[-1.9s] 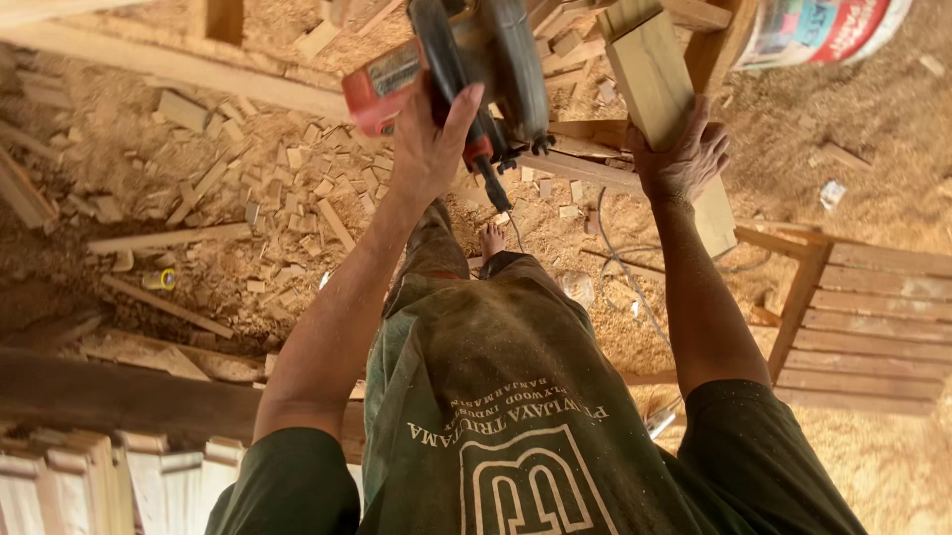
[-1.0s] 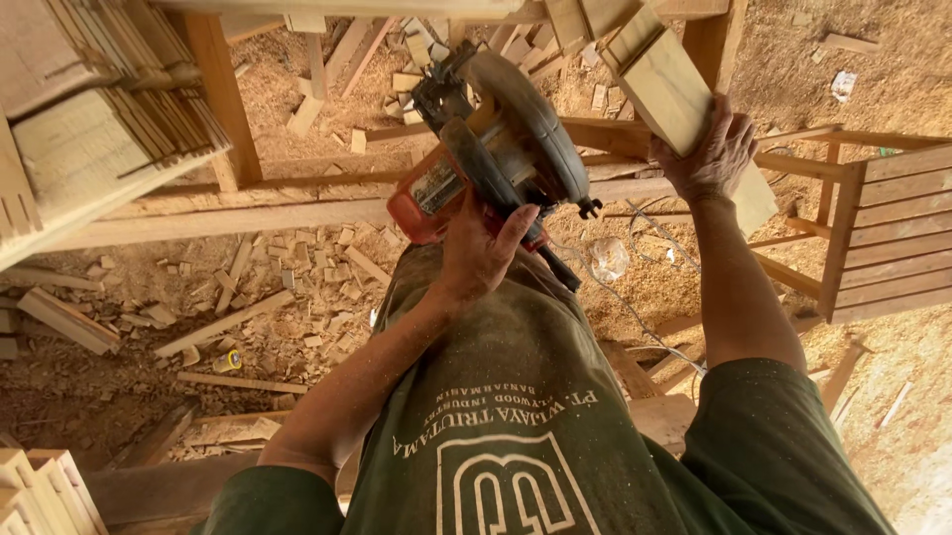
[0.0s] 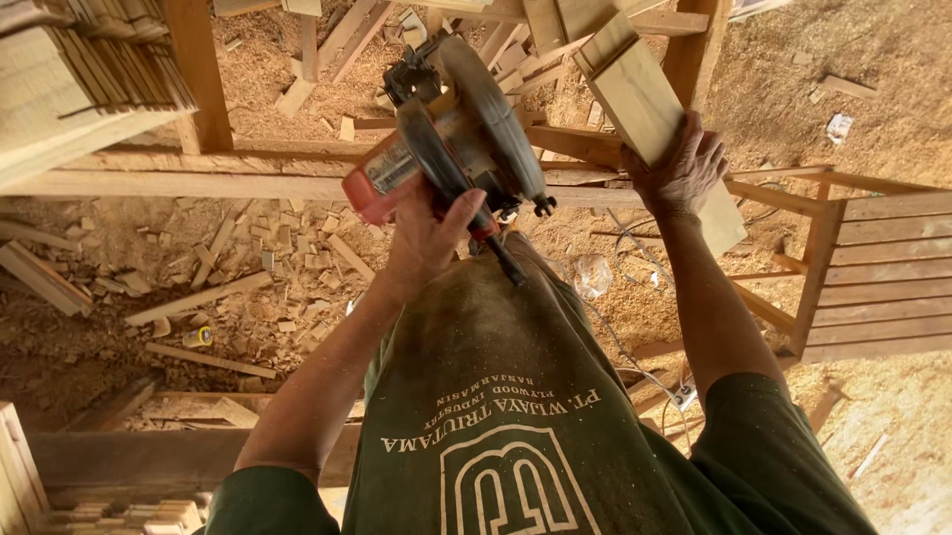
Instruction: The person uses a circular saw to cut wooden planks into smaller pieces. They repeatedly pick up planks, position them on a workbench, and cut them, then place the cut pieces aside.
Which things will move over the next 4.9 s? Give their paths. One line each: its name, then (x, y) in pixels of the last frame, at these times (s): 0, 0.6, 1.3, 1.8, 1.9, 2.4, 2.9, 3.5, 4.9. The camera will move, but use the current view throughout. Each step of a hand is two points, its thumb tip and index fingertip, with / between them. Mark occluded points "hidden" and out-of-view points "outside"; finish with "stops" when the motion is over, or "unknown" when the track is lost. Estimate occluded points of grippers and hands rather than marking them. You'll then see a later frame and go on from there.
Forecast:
red and black circular saw: (451, 131) (424, 200) (426, 212) (434, 223) (428, 210) (426, 229) (432, 207) (428, 215) (439, 200)
pale wooden plank with tenon ends: (662, 131) (637, 159) (649, 155) (649, 162) (644, 163) (649, 161) (651, 160) (649, 157) (654, 167)
left hand: (475, 187)/(471, 181) (435, 237)/(425, 230) (457, 240)/(460, 221) (463, 248)/(461, 244) (455, 236)/(445, 221) (461, 247)/(445, 231) (464, 234)/(450, 214) (454, 236)/(449, 218) (451, 224)/(431, 201)
right hand: (629, 148)/(691, 109) (606, 168)/(671, 133) (613, 161)/(674, 130) (613, 181)/(679, 148) (610, 188)/(680, 151) (619, 178)/(676, 143) (617, 174)/(678, 138) (612, 171)/(681, 136) (610, 178)/(684, 140)

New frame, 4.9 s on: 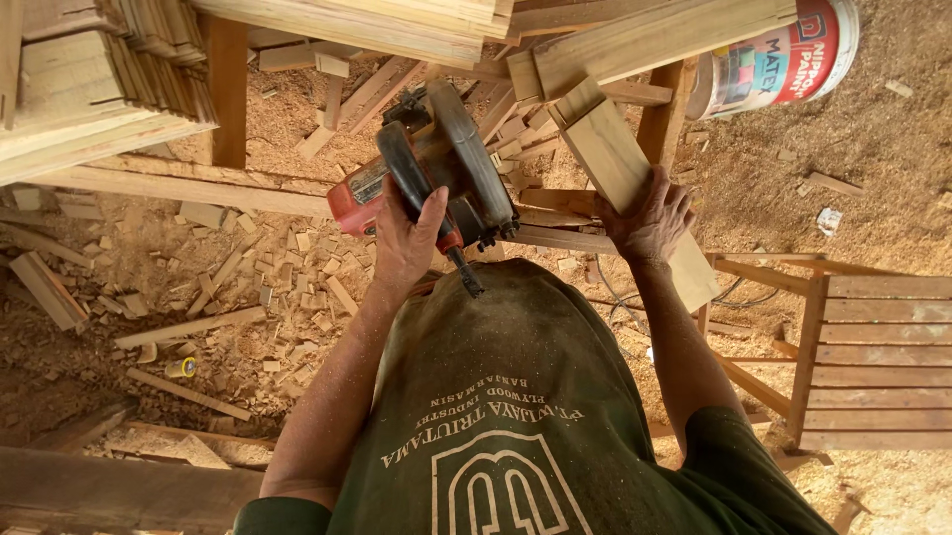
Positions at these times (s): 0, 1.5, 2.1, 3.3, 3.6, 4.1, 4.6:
red and black circular saw: (428, 166) (428, 175) (435, 182) (457, 186) stops
pale wooden plank with tenon ends: (632, 190) (632, 194) (653, 236) (663, 151) (556, 172) (381, 187) (277, 248)
left hand: (438, 190)/(424, 177) (442, 196)/(420, 175) (457, 203)/(414, 163) (458, 237)/(417, 219) (484, 280)/(464, 255) (390, 331)/(332, 332) (312, 391)/(337, 374)
right hand: (594, 202)/(656, 165) (596, 206)/(656, 167) (672, 259)/(628, 248) (734, 159)/(665, 121) (633, 123)/(558, 95) (392, 231)/(369, 202) (271, 283)/(278, 245)

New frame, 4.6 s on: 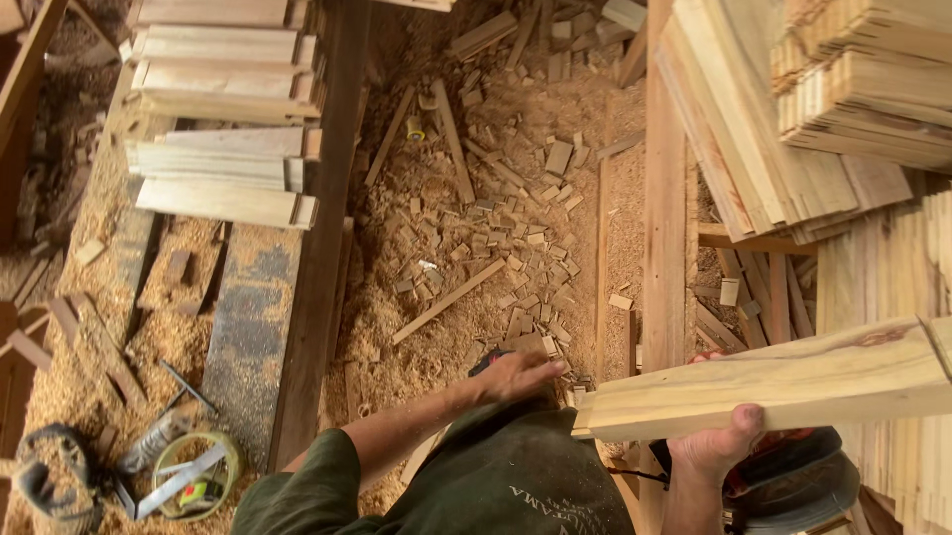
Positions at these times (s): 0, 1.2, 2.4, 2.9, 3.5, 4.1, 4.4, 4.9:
red and black circular saw: (766, 473) (766, 473) (766, 473) (766, 473) (766, 473) outside (941, 440) outside
pale wooden plank with tenon ends: (773, 386) (250, 98) (207, 119) (230, 151) hidden hidden hidden hidden
left hand: (560, 369)/(556, 360) (259, 101)/(272, 121) (235, 108)/(229, 134) (319, 141)/(305, 159) (806, 375)/(808, 357) outside outside outside
right hand: (746, 403)/(750, 355) (525, 268)/(534, 263) (548, 292)/(559, 285) (557, 298)/(568, 284) (783, 438)/(802, 417) outside outside outside

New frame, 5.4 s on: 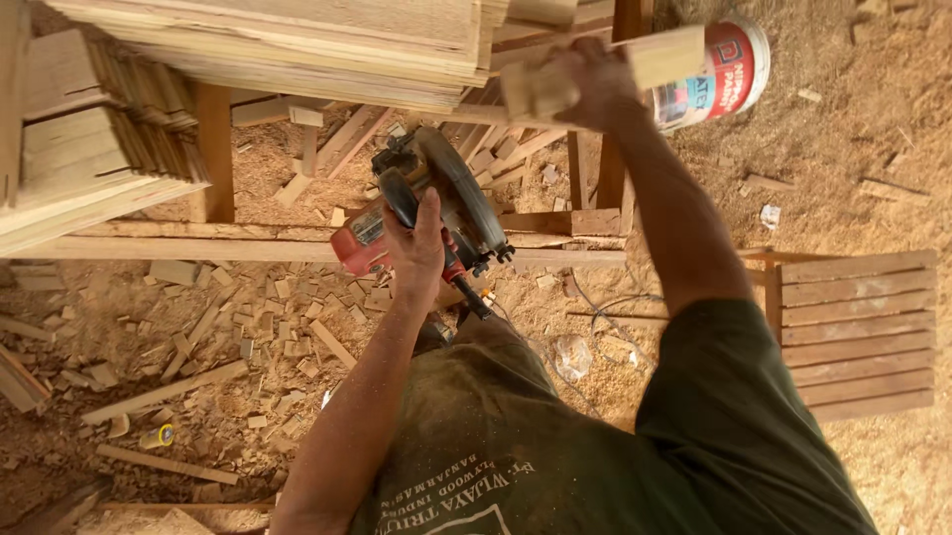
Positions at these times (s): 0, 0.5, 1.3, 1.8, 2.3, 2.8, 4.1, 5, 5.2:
red and black circular saw: (424, 205) (418, 213) (468, 289) (468, 289) (468, 289) (468, 289) (468, 289) (468, 289) (445, 262)
pale wooden plank with tenon ends: (602, 71) (863, 129) (683, 205) (313, 303) outside outside hidden hidden hidden
pale wooden plank with slotted ends: hidden hidden hidden hidden hidden hidden hidden (357, 322) (610, 289)
left hand: (433, 192)/(422, 195) (424, 196)/(413, 189) (450, 258)/(436, 230) (329, 438)/(342, 415) outside outside unknown
right hand: (563, 125)/(564, 57) outside (835, 163)/(745, 76) (364, 262)/(337, 224) (328, 286)/(320, 262) (328, 342)/(313, 309) outside (360, 306)/(333, 228) (655, 321)/(646, 214)

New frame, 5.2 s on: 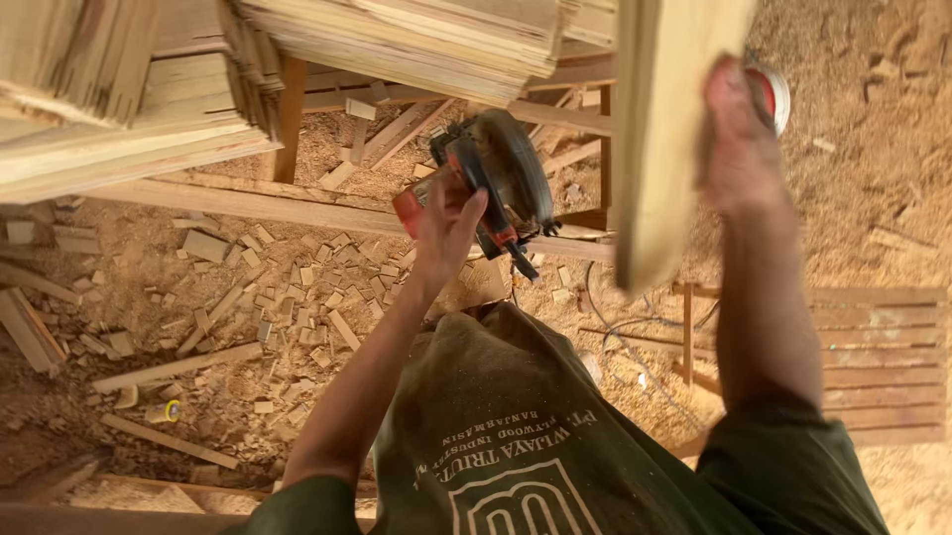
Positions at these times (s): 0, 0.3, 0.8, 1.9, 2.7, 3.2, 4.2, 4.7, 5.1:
red and black circular saw: (483, 178) (465, 174) (348, 244) (399, 217) (402, 208) (399, 207) (402, 197) (401, 191) (402, 188)
pale wooden plank with slotted ends: (672, 97) (692, 214) (556, 197) (552, 183) stops
left hand: (476, 197)/(457, 179) (474, 145)/(468, 154) (365, 232)/(361, 233) (382, 182)/(400, 203) (394, 172)/(411, 184) (393, 171)/(408, 181) (397, 159)/(413, 176) (396, 151)/(412, 171) (395, 146)/(412, 167)
right hand: (724, 82)/(704, 37) (703, 188)/(704, 215) (514, 176)/(525, 181) (461, 207)/(467, 156) (461, 210)/(468, 160) stops

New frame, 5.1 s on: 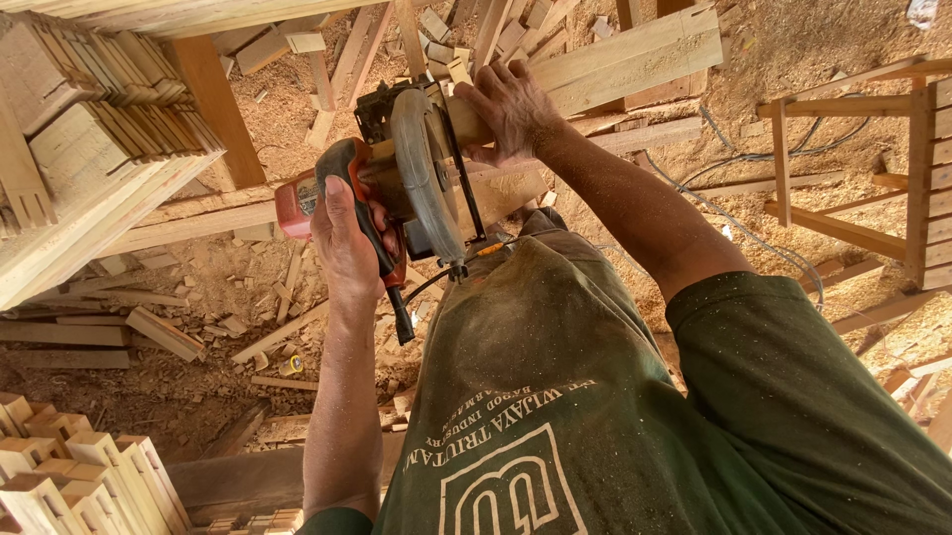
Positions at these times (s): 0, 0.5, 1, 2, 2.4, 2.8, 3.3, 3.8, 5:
red and black circular saw: (381, 177) (378, 173) (377, 172) (368, 153) (360, 131) (346, 125) (286, 245) (274, 305) (334, 281)
pale wooden plank with slotted ends: (577, 80) (577, 82) (576, 83) (576, 85) (575, 83) (570, 91) (544, 101) (520, 120) (517, 114)
left hand: (327, 182)/(366, 178) (325, 178)/(365, 177) (323, 177)/(362, 165) (309, 147)/(352, 143) (291, 117)/(337, 119) (264, 114)/(314, 105) (211, 268)/(257, 235) (216, 326)/(268, 305) (279, 292)/(324, 276)
right hand: (472, 153)/(457, 94) (471, 153)/(458, 93) (474, 156)/(457, 94) (468, 158)/(456, 95) (469, 159)/(456, 95) (468, 157)/(455, 94) (422, 179)/(398, 116) (417, 122)/(432, 56) (492, 167)/(471, 94)

